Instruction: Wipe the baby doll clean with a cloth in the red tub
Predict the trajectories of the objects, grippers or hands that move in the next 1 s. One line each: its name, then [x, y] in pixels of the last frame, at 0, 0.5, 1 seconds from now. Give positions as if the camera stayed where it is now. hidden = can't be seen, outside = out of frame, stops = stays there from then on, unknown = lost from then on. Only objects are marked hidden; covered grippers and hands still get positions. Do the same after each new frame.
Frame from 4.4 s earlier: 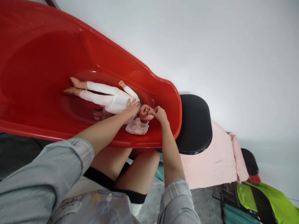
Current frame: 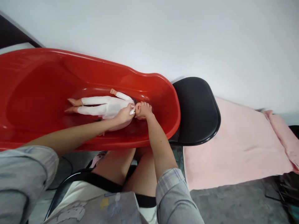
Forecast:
small pale pink washcloth: [129, 113] [126, 110] [122, 107]

